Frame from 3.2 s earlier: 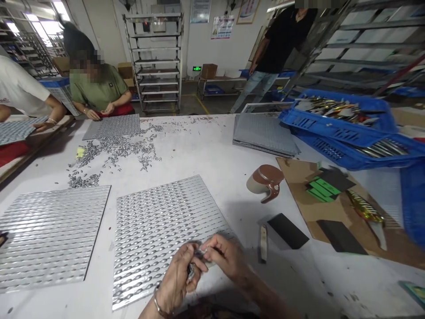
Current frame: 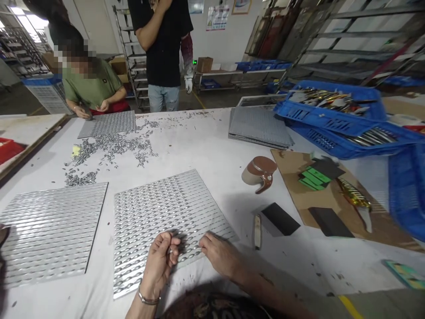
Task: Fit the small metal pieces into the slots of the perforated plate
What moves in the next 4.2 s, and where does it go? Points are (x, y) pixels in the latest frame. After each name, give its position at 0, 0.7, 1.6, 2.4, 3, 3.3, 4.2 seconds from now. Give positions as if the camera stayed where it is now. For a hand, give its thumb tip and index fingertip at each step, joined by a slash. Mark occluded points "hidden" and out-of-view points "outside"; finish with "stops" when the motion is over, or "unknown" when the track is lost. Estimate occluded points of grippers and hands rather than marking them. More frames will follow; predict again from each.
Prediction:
handful of small metal pieces: (170, 251) (177, 251) (180, 256) (180, 256) (184, 261) (188, 264) (185, 264)
left hand: (173, 234)/(171, 239) (178, 237)/(179, 244) (186, 242)/(186, 246) (187, 241)/(183, 242) (190, 246)/(189, 253) (193, 252)/(190, 254) (190, 250)/(189, 251)
right hand: (205, 246)/(201, 252) (208, 237)/(201, 239) (202, 233)/(200, 238) (207, 236)/(207, 243) (204, 235)/(204, 242) (201, 245)/(197, 243) (212, 238)/(212, 247)

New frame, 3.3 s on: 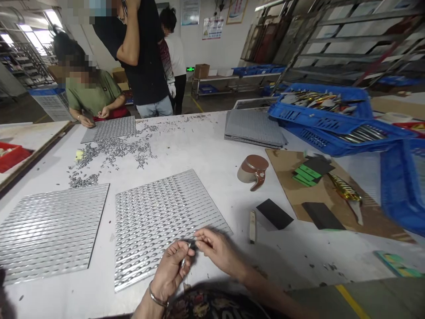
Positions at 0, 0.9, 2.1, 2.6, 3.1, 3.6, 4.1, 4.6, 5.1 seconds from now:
handful of small metal pieces: (185, 257) (183, 259) (195, 271) (198, 264) (195, 264) (195, 262) (194, 261) (193, 259) (188, 256)
left hand: (189, 245)/(187, 249) (187, 245)/(187, 246) (199, 253)/(201, 257) (204, 257)/(200, 271) (203, 259)/(198, 275) (202, 258)/(193, 269) (200, 255)/(193, 268) (199, 255)/(192, 268) (193, 248)/(191, 262)
right hand: (197, 240)/(194, 238) (209, 234)/(209, 242) (203, 264)/(203, 272) (206, 261)/(205, 268) (206, 240)/(207, 248) (206, 242)/(205, 241) (204, 237)/(204, 243) (203, 232)/(203, 237) (201, 232)/(199, 237)

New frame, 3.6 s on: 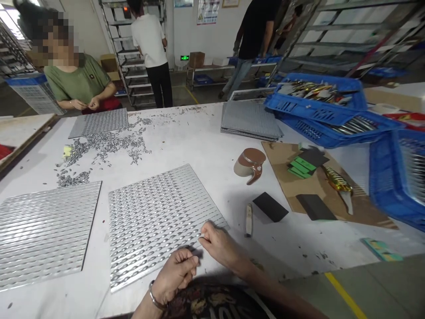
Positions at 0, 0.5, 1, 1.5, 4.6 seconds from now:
handful of small metal pieces: (193, 260) (192, 258) (191, 256) (186, 253) hidden
left hand: (200, 256)/(191, 266) (198, 253)/(191, 264) (197, 252)/(190, 265) (191, 245)/(189, 259) unknown
right hand: (204, 237)/(202, 236) (201, 232)/(202, 238) (201, 228)/(201, 233) (199, 228)/(197, 233) (168, 225)/(162, 213)

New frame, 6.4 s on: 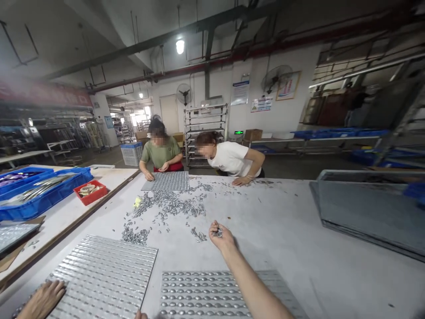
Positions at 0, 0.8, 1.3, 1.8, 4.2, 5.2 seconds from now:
perforated metal plate: (222, 306) (222, 306) outside outside outside outside
handful of small metal pieces: (217, 231) outside outside outside outside outside
right hand: (213, 217)/(215, 223) outside outside outside (260, 279)/(259, 284) outside

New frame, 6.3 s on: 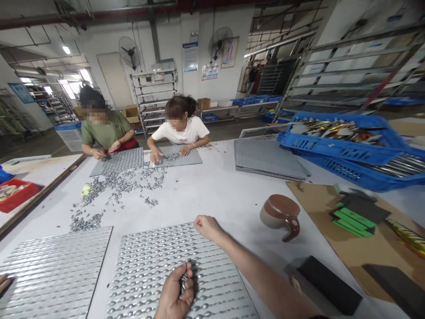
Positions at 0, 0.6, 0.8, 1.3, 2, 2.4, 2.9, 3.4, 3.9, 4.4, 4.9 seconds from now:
handful of small metal pieces: (185, 279) (193, 291) (194, 292) (192, 292) (190, 292) (191, 292) (193, 294) (195, 292) (193, 290) (190, 292) (186, 287)
left hand: (188, 264)/(188, 266) (189, 256)/(201, 272) (194, 261)/(202, 278) (194, 268)/(198, 279) (194, 269)/(195, 279) (193, 270)/(196, 279) (186, 257)/(201, 276) (194, 263)/(204, 286) (196, 267)/(196, 281) (194, 271)/(194, 278) (191, 271)/(188, 277)
right hand: (197, 225)/(194, 228) (195, 281)/(193, 289) (201, 263)/(200, 270) (211, 238)/(206, 243) (198, 227)/(197, 234) (198, 227)/(198, 231) (194, 283)/(192, 289) (201, 275)/(202, 283) (200, 260)/(200, 265) (202, 233)/(200, 238) (200, 234)/(197, 235)

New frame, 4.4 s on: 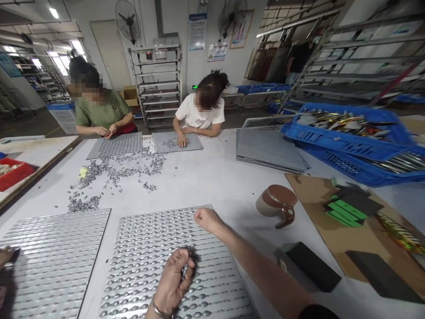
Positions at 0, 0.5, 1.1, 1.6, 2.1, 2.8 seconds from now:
right hand: (198, 218)/(195, 222) (196, 218)/(193, 219) (197, 229)/(196, 232) (196, 221)/(195, 223) (195, 221)/(193, 225) (192, 256)/(196, 259)

